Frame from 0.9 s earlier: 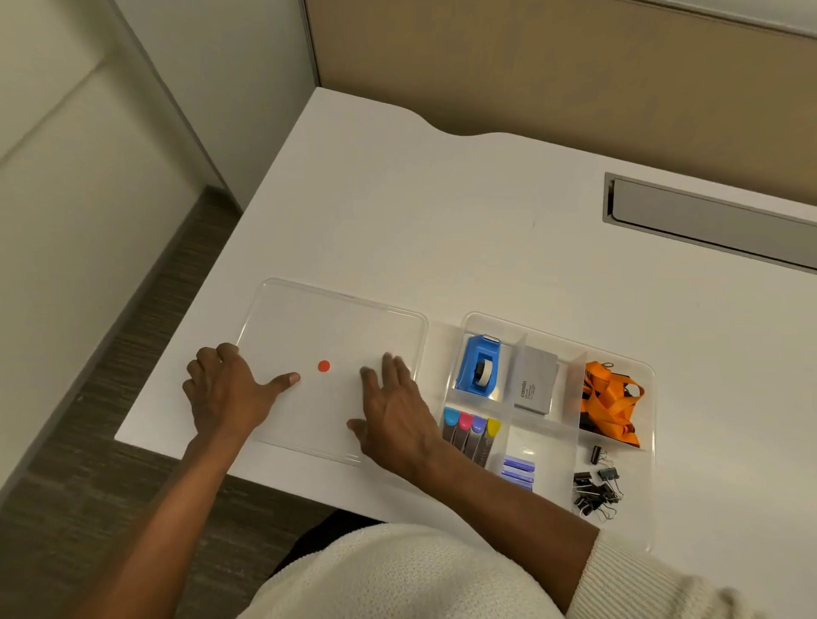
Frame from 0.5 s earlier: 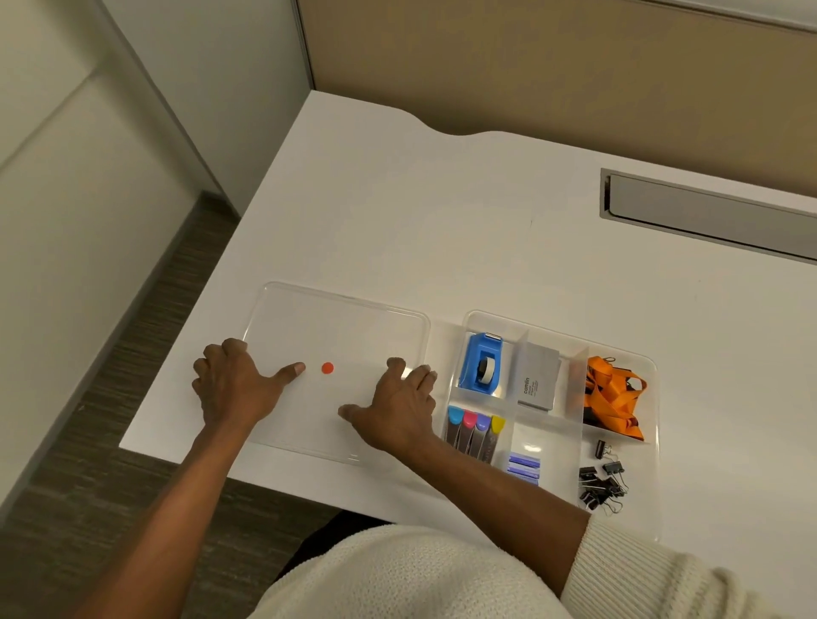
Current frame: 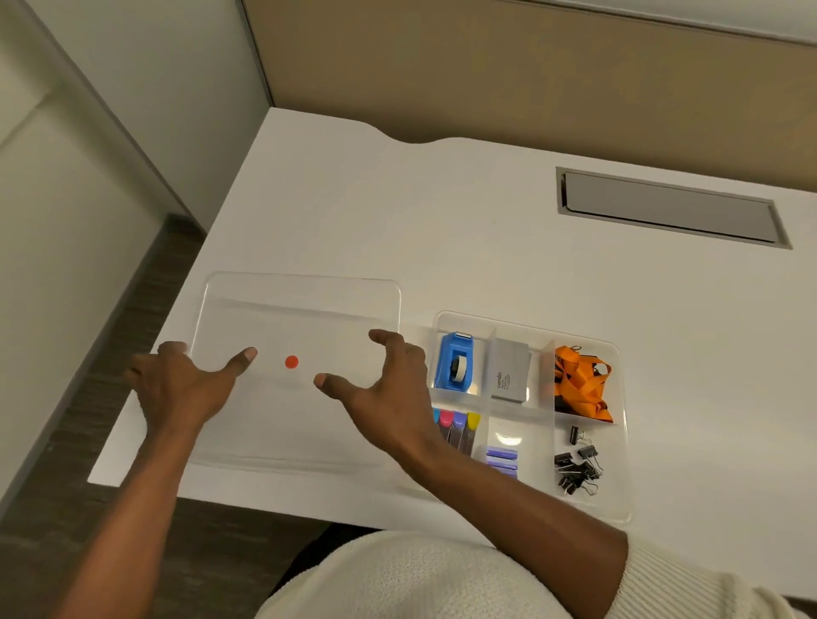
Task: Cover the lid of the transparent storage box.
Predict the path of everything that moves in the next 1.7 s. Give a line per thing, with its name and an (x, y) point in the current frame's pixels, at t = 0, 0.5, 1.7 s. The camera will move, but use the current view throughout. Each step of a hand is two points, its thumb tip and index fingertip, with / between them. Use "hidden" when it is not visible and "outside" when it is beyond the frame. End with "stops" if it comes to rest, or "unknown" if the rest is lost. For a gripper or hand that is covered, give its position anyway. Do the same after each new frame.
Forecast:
transparent plastic lid with red dot: (292, 364) (478, 382) (537, 407)
left hand: (256, 348)/(186, 349) (424, 386)/(364, 358) (478, 420)/(425, 364)
right hand: (320, 372)/(373, 329) (513, 396)/(561, 356) (568, 443)/(613, 394)

